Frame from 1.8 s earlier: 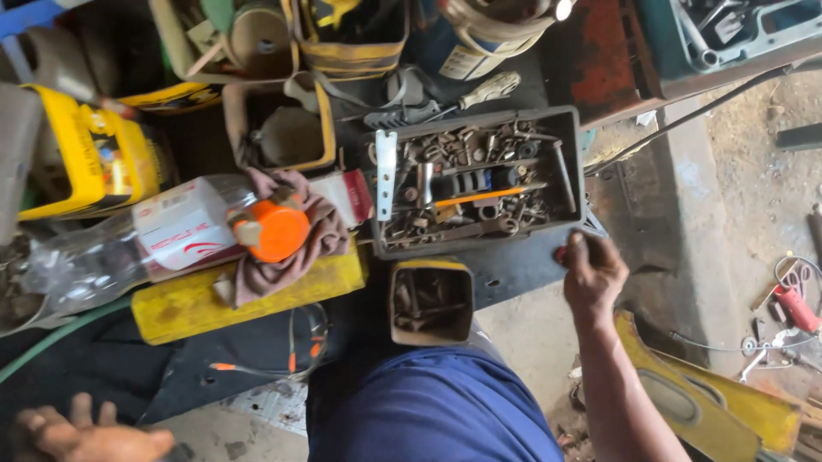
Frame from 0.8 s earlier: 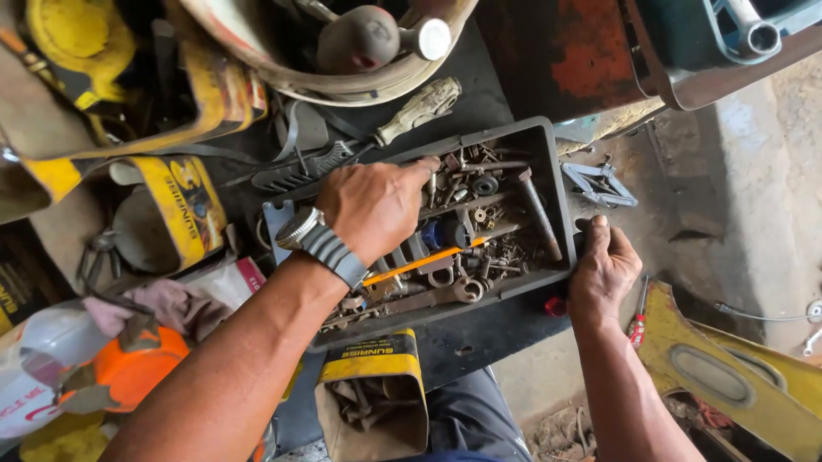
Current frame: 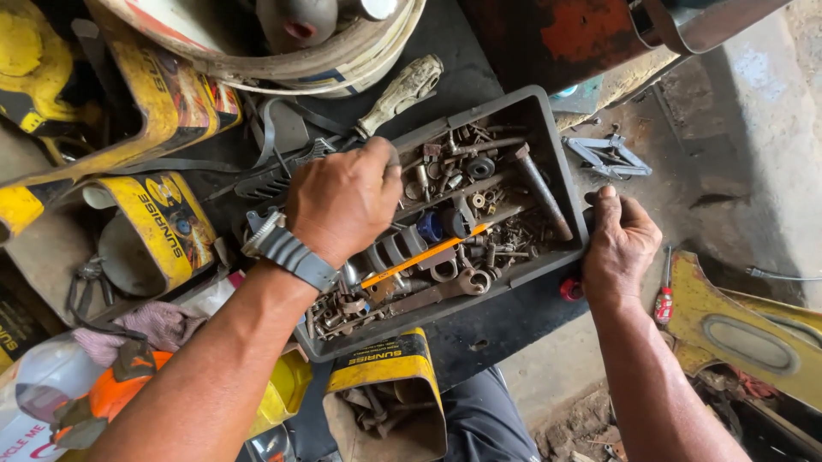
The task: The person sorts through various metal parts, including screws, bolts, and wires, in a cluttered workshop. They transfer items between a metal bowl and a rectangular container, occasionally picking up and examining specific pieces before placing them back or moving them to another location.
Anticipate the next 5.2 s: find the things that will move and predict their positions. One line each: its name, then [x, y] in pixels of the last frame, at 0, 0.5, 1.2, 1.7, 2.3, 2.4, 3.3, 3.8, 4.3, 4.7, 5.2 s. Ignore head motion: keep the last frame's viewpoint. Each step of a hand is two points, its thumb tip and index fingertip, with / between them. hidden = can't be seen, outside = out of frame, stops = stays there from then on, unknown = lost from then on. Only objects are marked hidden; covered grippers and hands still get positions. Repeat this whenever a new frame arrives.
large rusty hex bolt: [543, 191] [543, 191] [543, 191] [543, 191] [543, 191] [543, 191] [477, 194] [449, 190] [447, 170] stops
thin rusty bolt: [489, 145] [489, 145] [489, 145] [475, 164] [437, 189] [444, 190] hidden hidden hidden hidden hidden
left hand: [396, 169]/[391, 170] [397, 180]/[392, 186] [401, 178]/[401, 161] [433, 181]/[455, 159] [409, 194]/[404, 187] [419, 193]/[423, 177] [446, 193]/[445, 172] [424, 192]/[405, 181] [429, 172]/[420, 160] [367, 294]/[359, 277] [318, 331]/[315, 310]
right hand: [608, 187]/[595, 198] [606, 186]/[593, 195] [606, 187]/[592, 194] [603, 188]/[589, 196] [603, 187]/[589, 195] [602, 188]/[587, 197] [596, 190]/[582, 200] [600, 191]/[584, 201] [602, 189]/[586, 201] [605, 238]/[614, 229] [479, 269]/[497, 258]

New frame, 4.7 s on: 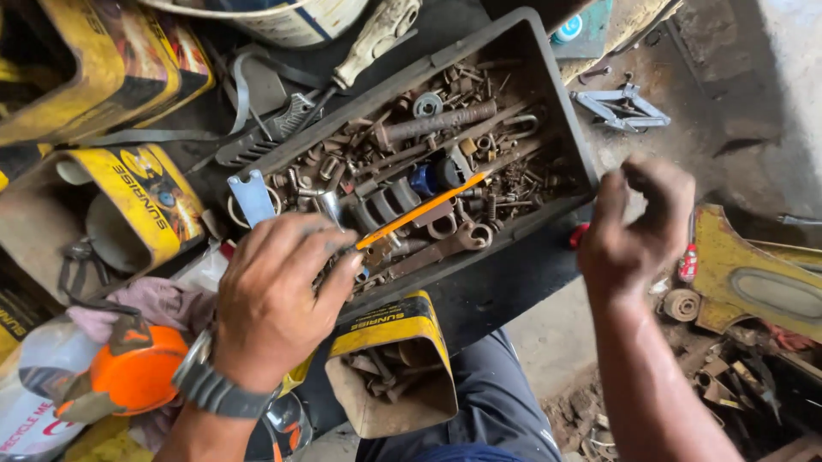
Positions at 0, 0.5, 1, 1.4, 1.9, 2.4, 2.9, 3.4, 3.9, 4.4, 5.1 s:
flat shiny metal plate with holes: [256, 205] [256, 205] [256, 205] [256, 205] [285, 230] [283, 225] [295, 233] [295, 235] [291, 236] [290, 253] [283, 311]
flat rusty wrench: [434, 253] [434, 253] [500, 195] [513, 192] [493, 285] [425, 293] [484, 264] [379, 281] [511, 239] [461, 233] [461, 233]
left hand: [358, 254]/[349, 237] [315, 299]/[310, 278] [319, 281]/[314, 251] [310, 283]/[311, 287] [264, 196]/[268, 176] [273, 193]/[270, 147] [281, 197]/[279, 171] [275, 198]/[278, 176] [276, 203]/[277, 180] [271, 213]/[281, 198] [265, 295]/[267, 302]
right hand: [615, 176]/[625, 166] [480, 225]/[497, 210] [552, 178]/[559, 164] [577, 188]/[569, 180] [543, 309]/[552, 291] [466, 290]/[458, 301] [518, 275]/[522, 278] [422, 280]/[409, 295] [539, 243]/[538, 248] [463, 217]/[462, 207] [437, 222]/[426, 196]

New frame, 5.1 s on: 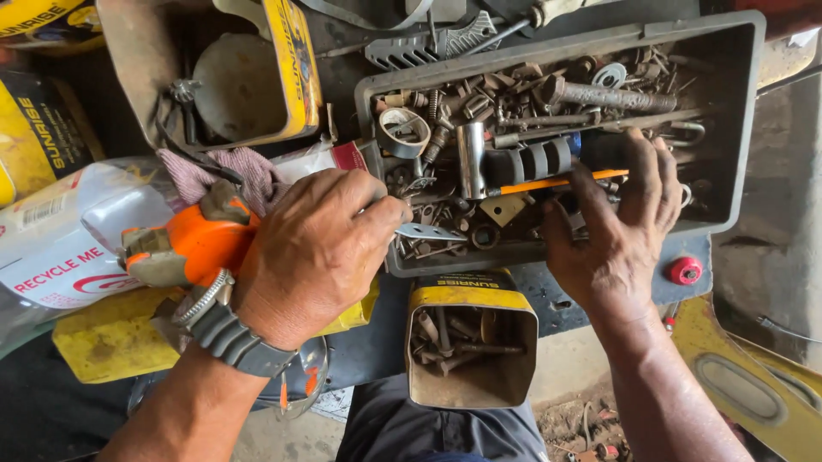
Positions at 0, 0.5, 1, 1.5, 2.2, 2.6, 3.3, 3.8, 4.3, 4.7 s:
orange pen: [569, 181] [581, 260] [629, 246] [652, 242] [662, 235] [655, 230] [600, 222] stops
flat shiny metal plate with holes: [421, 231] [432, 218] [405, 192] stops
long screwdriver with black and yellow handle: hidden hidden hidden hidden hidden hidden hidden hidden [429, 31] [446, 24]
left hand: [388, 209]/[386, 218] [401, 201]/[410, 184] [531, 207]/[565, 190] [537, 194]/[565, 179] [486, 222]/[507, 187] [495, 221]/[525, 197] [524, 236]/[527, 214] [388, 433]/[392, 414] outside/[258, 447] [278, 447]/[265, 405]
right hand: [553, 202]/[566, 168] [591, 244]/[588, 243] [598, 253]/[616, 245] [611, 245]/[627, 241] [614, 240]/[627, 235] [608, 236]/[610, 228] [594, 232]/[592, 209] [616, 231]/[627, 216] [417, 37]/[447, 44] [458, 55]/[474, 94]

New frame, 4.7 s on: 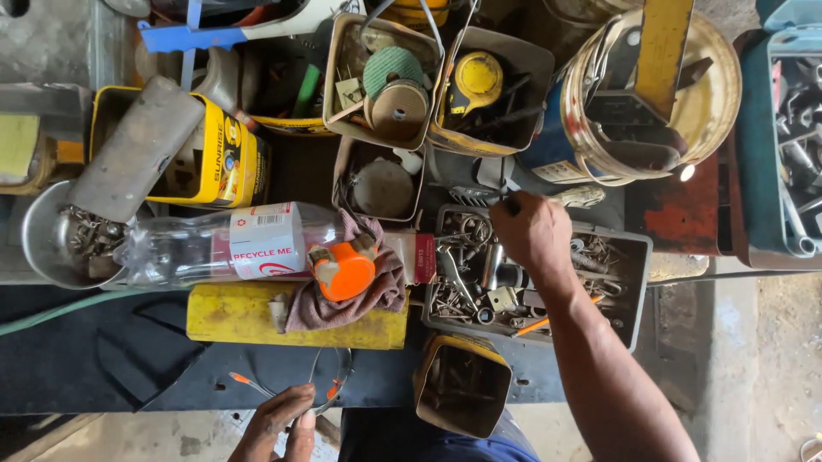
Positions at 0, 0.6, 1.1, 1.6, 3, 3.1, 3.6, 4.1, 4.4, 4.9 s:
long screwdriver with black and yellow handle: [505, 193] [524, 231] [521, 254] [525, 248] [548, 311] [525, 343] [528, 397] [464, 411] [461, 386] [534, 260]
left hand: [315, 421]/[315, 387] [359, 403]/[362, 382] [365, 376]/[370, 362] [389, 390]/[395, 377] [465, 420]/[476, 406] [479, 416]/[497, 389] [430, 441]/[432, 438] [422, 446]/outside [438, 420]/[432, 446] [420, 396]/[423, 372]
right hand: [507, 208]/[510, 230] [529, 257]/[520, 278] [530, 301]/[521, 312] [528, 280]/[529, 295] [584, 417]/[584, 398] [585, 442]/[582, 421] [585, 386]/[579, 371] [519, 355]/[512, 343] [494, 342]/[482, 333] [518, 223]/[513, 218]

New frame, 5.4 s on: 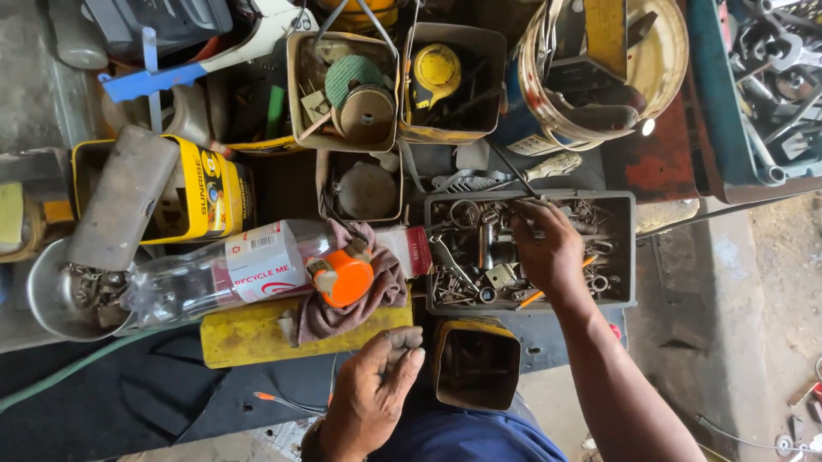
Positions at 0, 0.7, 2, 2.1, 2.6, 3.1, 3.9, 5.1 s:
yellow tin holding discs and batteries: [343, 91] [343, 91] [343, 91] [343, 91] [343, 91] [340, 92] [300, 110] [304, 98]
stack of sanding discs: [362, 103] [362, 103] [362, 103] [362, 103] [362, 103] [362, 103] hidden [484, 148]
thin file with pale pink handle: [316, 124] [316, 124] [316, 124] [316, 124] [316, 124] [316, 124] hidden [504, 161]
small dark hex key: hidden hidden [404, 297] [402, 254] [363, 191] hidden hidden hidden
left hand: [418, 355]/[419, 338] [329, 180]/[324, 196] [350, 317]/[358, 285] [320, 302]/[318, 268] [291, 201]/[292, 185] [325, 128]/[308, 122] [269, 177]/[215, 116] [252, 95]/[232, 67]
right hand: [516, 220]/[514, 203] [602, 284]/[604, 276] [435, 276]/[435, 287] [439, 247]/[439, 264] [392, 211]/[393, 199] [405, 217]/[403, 206] [339, 189]/[272, 149] [482, 134]/[501, 113]

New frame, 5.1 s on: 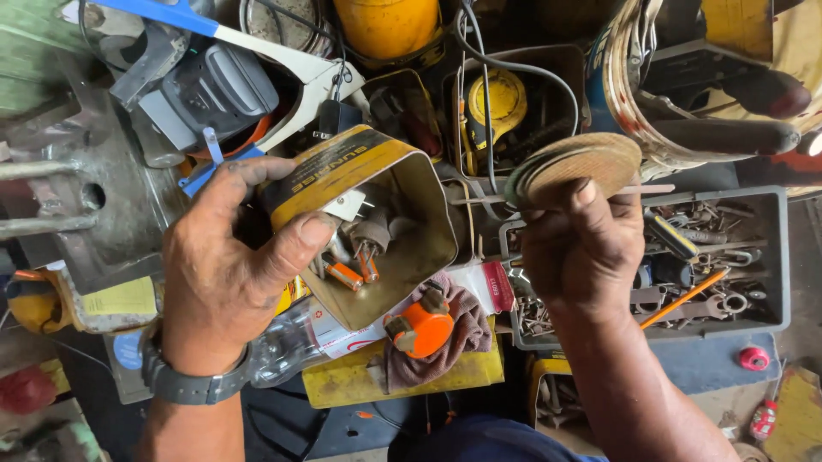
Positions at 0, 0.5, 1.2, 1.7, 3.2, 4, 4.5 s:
yellow tin holding discs and batteries: [369, 231] [362, 251] [354, 252] [353, 256] [375, 237] [392, 162] [384, 181]
stack of sanding discs: [574, 173] [577, 185] [566, 190] [566, 187] [389, 224] [407, 166] [392, 183]
thin file with pale pink handle: [604, 193] [596, 203] [584, 205] [578, 204] [445, 209] [548, 239] [470, 220]
left hand: [316, 223]/[293, 176] [329, 237]/[297, 179] [328, 219]/[303, 190] [334, 217]/[307, 197] [336, 198]/[323, 186] [328, 144]/[333, 152] [324, 167]/[322, 167]
right hand: [577, 191]/[597, 149] [585, 202]/[599, 170] [572, 203]/[584, 179] [574, 199]/[572, 178] [479, 256]/[476, 242] [603, 273]/[581, 284] [543, 261]/[531, 272]

